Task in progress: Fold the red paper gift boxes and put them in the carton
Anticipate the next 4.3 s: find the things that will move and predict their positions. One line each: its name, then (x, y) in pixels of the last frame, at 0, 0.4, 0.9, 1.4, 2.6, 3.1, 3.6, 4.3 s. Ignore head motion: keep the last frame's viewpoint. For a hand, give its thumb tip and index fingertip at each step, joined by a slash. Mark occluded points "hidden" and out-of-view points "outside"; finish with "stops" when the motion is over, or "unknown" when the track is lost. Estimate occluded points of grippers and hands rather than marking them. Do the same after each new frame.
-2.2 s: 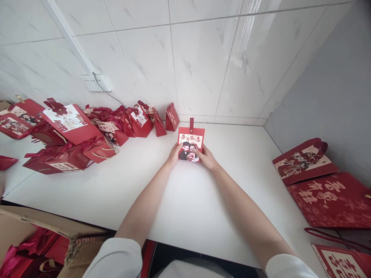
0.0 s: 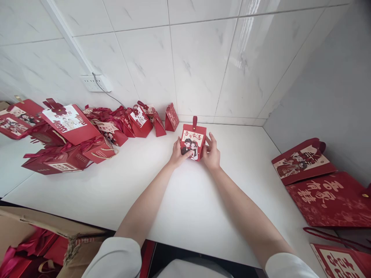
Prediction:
red gift box with cartoon couple: (192, 143) (187, 143) (183, 141) (184, 140) (189, 147) (189, 149) (189, 150) (189, 156)
left hand: (191, 152)/(182, 137) (194, 156)/(174, 135) (184, 147)/(173, 134) (186, 148)/(176, 133) (180, 144)/(179, 139) (177, 142)/(184, 145) (176, 143)/(187, 145) (173, 140)/(185, 148)
right hand: (205, 146)/(211, 133) (199, 147)/(201, 139) (196, 149)/(194, 155) (195, 151)/(196, 156) (202, 146)/(199, 145) (200, 145)/(196, 149) (200, 147)/(200, 139) (194, 149)/(198, 141)

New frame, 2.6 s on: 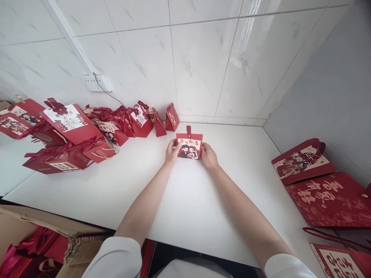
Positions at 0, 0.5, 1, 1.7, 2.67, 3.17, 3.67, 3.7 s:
red gift box with cartoon couple: (189, 147) (189, 148) (189, 150) (189, 155) (189, 155) (191, 151) (186, 141) (184, 142)
left hand: (180, 144)/(179, 139) (178, 142)/(184, 144) (177, 143)/(188, 145) (174, 140)/(185, 148) (189, 139)/(189, 141) (186, 161)/(188, 148) (179, 146)/(176, 145) (176, 144)/(173, 144)
right hand: (202, 146)/(199, 145) (200, 145)/(196, 149) (200, 146)/(200, 139) (194, 149)/(198, 141) (194, 150)/(198, 140) (196, 148)/(201, 139) (210, 141)/(202, 144) (210, 141)/(202, 145)

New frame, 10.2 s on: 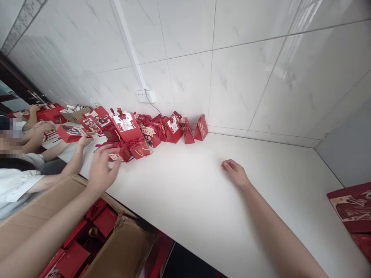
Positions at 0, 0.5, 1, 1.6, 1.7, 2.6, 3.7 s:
red floral gift box with gold characters: (188, 134) (188, 131) (194, 144) (215, 165) (216, 164) (220, 168) (223, 171)
left hand: (120, 158)/(118, 150) (195, 137)/(191, 130) (189, 136)/(183, 138) (208, 153)/(207, 153) (211, 154)/(210, 154) (211, 156)/(209, 162) (218, 157)/(218, 158)
right hand: (225, 163)/(223, 165) (224, 159)/(222, 162) (225, 158)/(223, 159) (230, 159)/(234, 147) (224, 160)/(227, 148) (226, 154)/(223, 156) (232, 159)/(223, 156)

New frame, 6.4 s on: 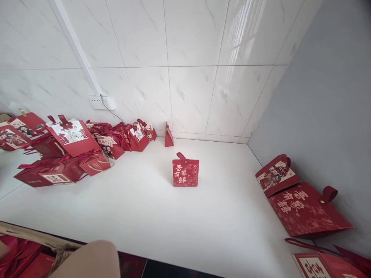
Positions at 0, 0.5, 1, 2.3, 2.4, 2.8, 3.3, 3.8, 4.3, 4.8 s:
red floral gift box with gold characters: (185, 172) (185, 172) (185, 174) (184, 173) (184, 173) (187, 161) (190, 161) (184, 156) (185, 157) (186, 150)

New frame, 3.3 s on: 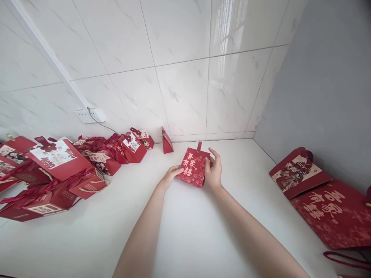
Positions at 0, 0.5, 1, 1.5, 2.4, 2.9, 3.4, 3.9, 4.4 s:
red floral gift box with gold characters: (194, 168) (187, 162) (188, 163) (188, 155) (190, 157) (187, 166) (187, 164) (188, 160) (191, 162)
left hand: (184, 169)/(187, 168) (180, 169)/(178, 166) (179, 170)/(179, 170) (179, 165)/(180, 165) (181, 167)/(183, 163) (179, 168)/(181, 165) stops
right hand: (207, 159)/(210, 149) (196, 166)/(198, 167) (199, 166)/(198, 167) (198, 165)/(196, 161) (199, 164)/(201, 167) (197, 168)/(197, 171) (197, 167)/(197, 173) (201, 163)/(197, 168) (201, 163)/(196, 162)

